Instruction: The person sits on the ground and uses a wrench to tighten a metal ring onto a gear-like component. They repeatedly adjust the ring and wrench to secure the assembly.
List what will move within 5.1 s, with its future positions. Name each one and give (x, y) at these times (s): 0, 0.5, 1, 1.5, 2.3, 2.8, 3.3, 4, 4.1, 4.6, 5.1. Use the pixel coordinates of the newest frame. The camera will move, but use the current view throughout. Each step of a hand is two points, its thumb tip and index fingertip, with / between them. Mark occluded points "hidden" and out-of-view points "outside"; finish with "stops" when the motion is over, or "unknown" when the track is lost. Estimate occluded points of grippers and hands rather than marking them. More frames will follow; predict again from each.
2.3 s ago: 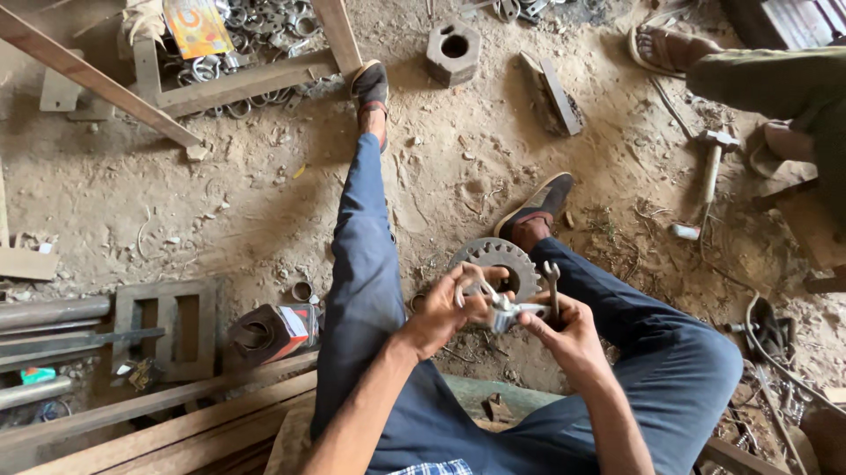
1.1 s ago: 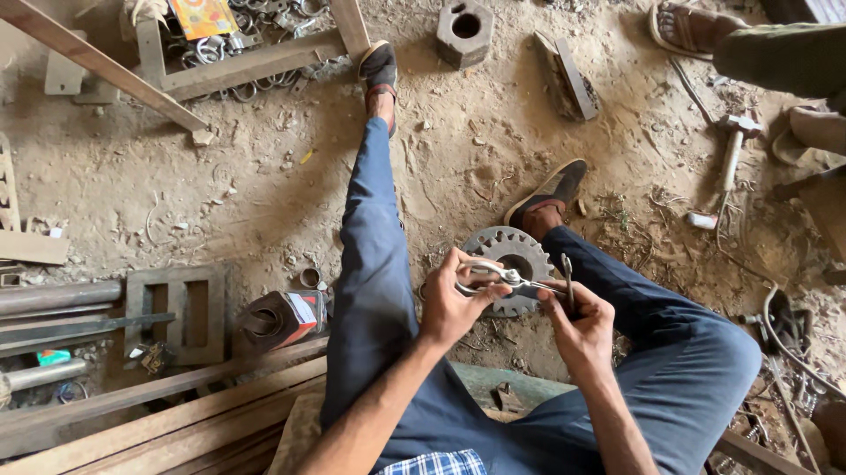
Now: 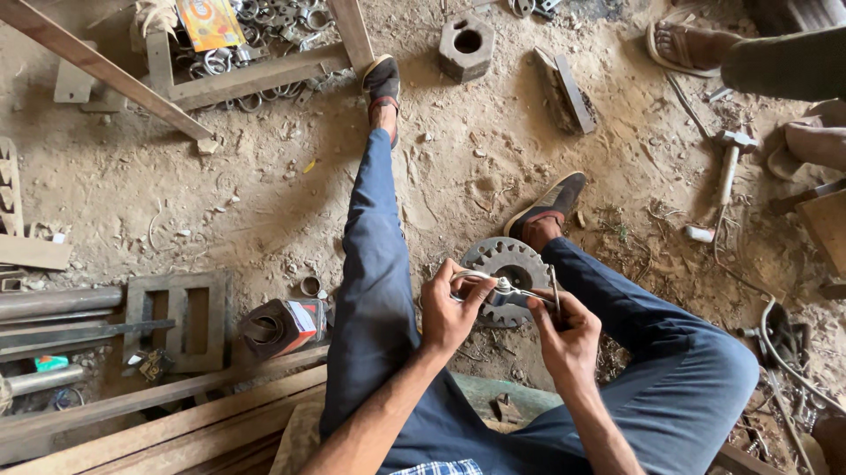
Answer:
metal ring clamp with flat bracket: (502, 286) (489, 302) (508, 290) (508, 285) (500, 290) (481, 318) (505, 293) (505, 302) (497, 307) (482, 291) (464, 292)
open-ended steel wrench: (554, 293) (547, 304) (570, 284) (570, 285) (541, 302) (542, 327) (548, 312) (554, 322) (549, 321) (525, 308) (490, 321)
left hand: (494, 280)/(472, 284) (461, 265)/(442, 292) (506, 302)/(484, 279) (503, 293)/(477, 286) (487, 280)/(477, 286) (462, 275)/(448, 299) (482, 285)/(464, 318) (486, 287)/(465, 315) (480, 278)/(455, 303) (473, 270)/(477, 262) (442, 264)/(467, 274)
right hand: (530, 302)/(532, 295) (517, 318)/(516, 308) (529, 301)/(536, 296) (525, 298)/(532, 289) (511, 310)/(517, 299) (502, 334)/(501, 323) (523, 315)/(526, 298) (525, 322)/(527, 307) (522, 325)/(520, 312) (539, 315)/(544, 290) (510, 355)/(489, 319)

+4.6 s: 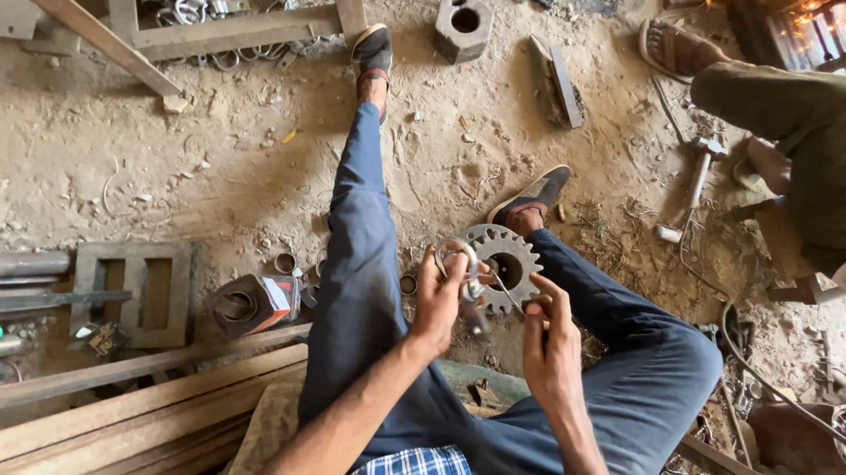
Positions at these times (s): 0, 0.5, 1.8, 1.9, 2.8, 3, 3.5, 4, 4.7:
metal ring clamp with flat bracket: (467, 278) (448, 278) (446, 324) (450, 328) (500, 283) (510, 290) (510, 289) (499, 289) (508, 289)
open-ended steel wrench: (512, 297) (477, 309) (493, 342) (495, 345) (553, 304) (555, 305) (567, 309) (562, 308) (577, 308)
left hand: (460, 256)/(463, 248) (426, 248)/(452, 260) (476, 270)/(468, 298) (482, 279)/(478, 299) (493, 284)/(479, 276) (502, 300)/(493, 296) (464, 270)/(484, 267) (481, 267)/(489, 255) (513, 309)/(494, 276)
right hand: (526, 305)/(531, 279) (494, 344)/(477, 307) (491, 357)/(471, 325) (496, 362)/(477, 331) (520, 308)/(520, 302) (524, 308)/(523, 302) (535, 311)/(530, 305) (529, 310)/(524, 304) (540, 309)/(547, 301)

